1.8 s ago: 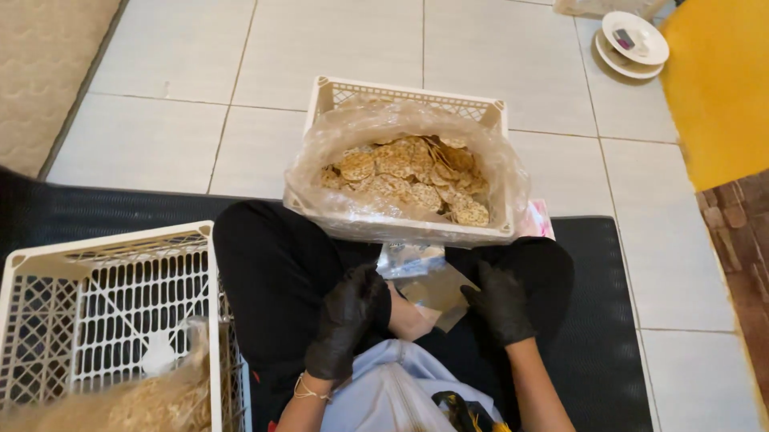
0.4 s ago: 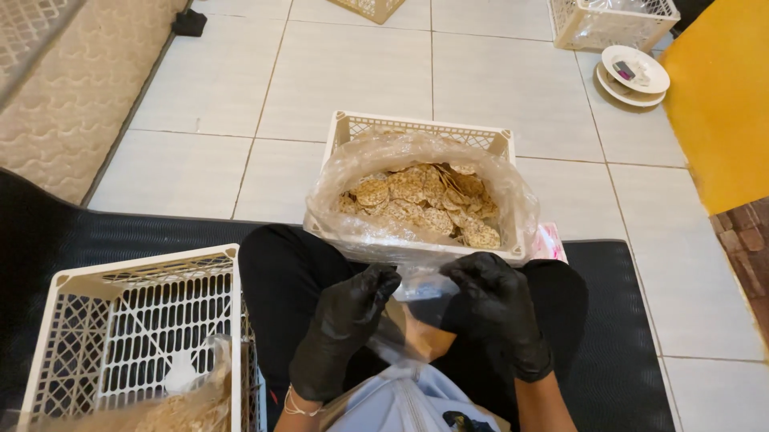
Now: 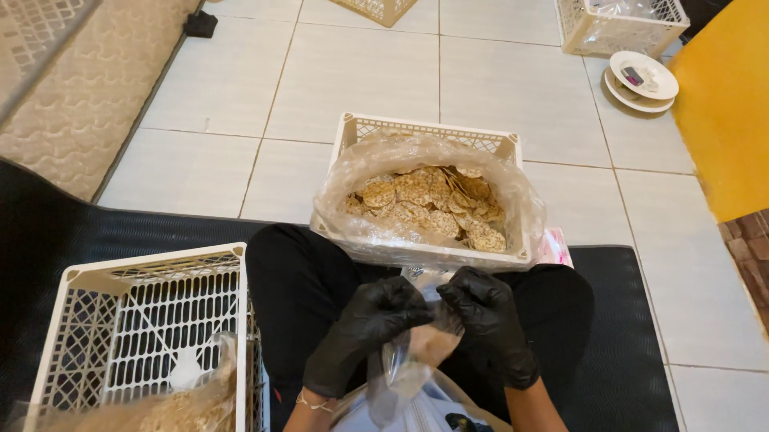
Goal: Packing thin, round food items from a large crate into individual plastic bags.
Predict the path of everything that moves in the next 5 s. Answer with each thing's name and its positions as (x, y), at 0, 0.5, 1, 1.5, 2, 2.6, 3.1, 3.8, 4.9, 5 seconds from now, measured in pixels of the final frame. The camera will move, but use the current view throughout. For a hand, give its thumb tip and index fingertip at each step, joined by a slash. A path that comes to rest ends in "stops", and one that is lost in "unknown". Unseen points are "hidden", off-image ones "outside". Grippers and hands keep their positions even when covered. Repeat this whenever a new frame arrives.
small clear plastic bag: (415, 342) (420, 313) (418, 310) (411, 309) (417, 281) (406, 244) (412, 242) (400, 263) (381, 298) (376, 298)
left hand: (430, 313)/(413, 313) (422, 314)/(412, 292) (399, 318)/(399, 280) (385, 315)/(382, 293) (374, 286)/(373, 291) (413, 259)/(403, 249) (400, 257)/(396, 259) (375, 281)/(378, 266) (362, 288)/(368, 274) (357, 289)/(363, 278)
right hand: (441, 289)/(454, 304) (466, 272)/(465, 273) (477, 260)/(480, 263) (487, 253)/(484, 254) (475, 251)/(477, 253) (420, 260)/(430, 262) (402, 302)/(410, 266) (425, 277)/(431, 278) (386, 195)/(387, 181) (376, 208)/(384, 173)

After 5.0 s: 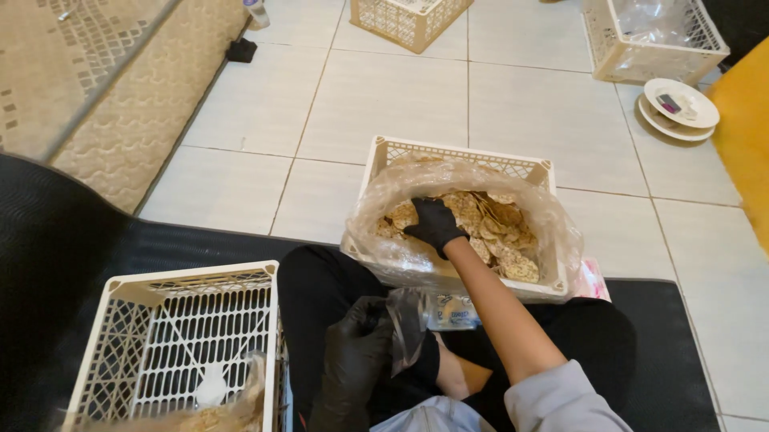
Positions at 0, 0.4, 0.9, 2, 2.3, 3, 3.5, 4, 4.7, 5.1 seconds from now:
small clear plastic bag: (406, 326) (397, 320) (397, 321) (446, 305) (457, 301) (460, 305) (460, 304) (445, 303) (425, 303) (430, 305)
round golden chip: hidden hidden hidden (479, 303) (492, 300) (491, 296) (473, 286) hidden hidden hidden
left hand: (387, 316)/(392, 304) (376, 310)/(379, 298) (373, 314)/(377, 302) (442, 273)/(435, 280) (447, 269)/(439, 280) (456, 269)/(451, 279) (456, 270)/(456, 279) (437, 264)/(439, 275) (414, 266)/(418, 267) (420, 266)/(427, 261)
right hand: (402, 231)/(411, 196) (412, 211)/(415, 206) (393, 225)/(405, 227) (491, 314)/(498, 307) (502, 307)/(515, 316) (500, 305)/(513, 313) (476, 301)/(495, 304) (503, 252)/(508, 255) (468, 249)/(478, 263) (490, 245)/(492, 249)

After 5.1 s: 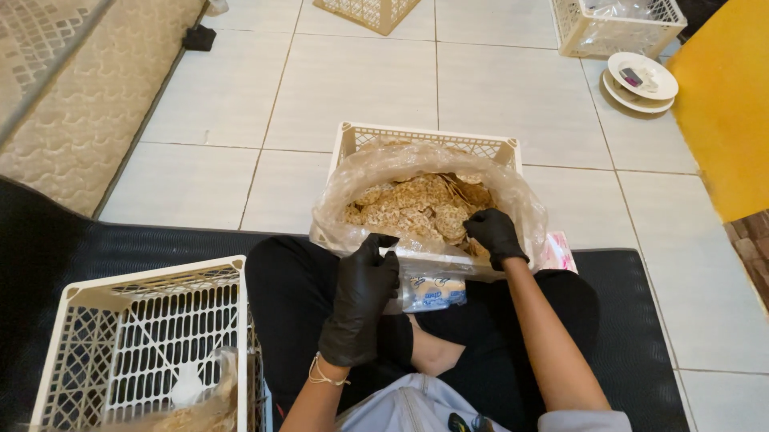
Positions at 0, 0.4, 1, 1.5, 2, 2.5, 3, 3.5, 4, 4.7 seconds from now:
small clear plastic bag: (401, 288) (410, 287) (423, 277) (426, 281) (414, 286) (407, 286) (407, 284) (404, 281) (410, 281) (413, 280)
round golden chip: hidden (469, 227) (451, 249) (435, 268) (402, 296) (396, 294) (396, 294) (395, 292) (396, 296) (394, 299)
left hand: (390, 250)/(397, 245) (401, 249)/(406, 242) (419, 239)/(423, 233) (423, 238)/(428, 232) (412, 238)/(418, 232) (401, 239)/(407, 233) (396, 243)/(401, 235) (393, 240)/(399, 233) (403, 244)/(409, 236) (406, 251)/(410, 235)
right hand: (464, 225)/(466, 230) (479, 221)/(483, 223) (474, 249)/(479, 245) (440, 254)/(450, 254) (433, 243)/(439, 241) (466, 208)/(470, 211) (455, 219)/(466, 202) (451, 201)/(457, 195) (426, 253)/(429, 254) (419, 241)/(420, 244)

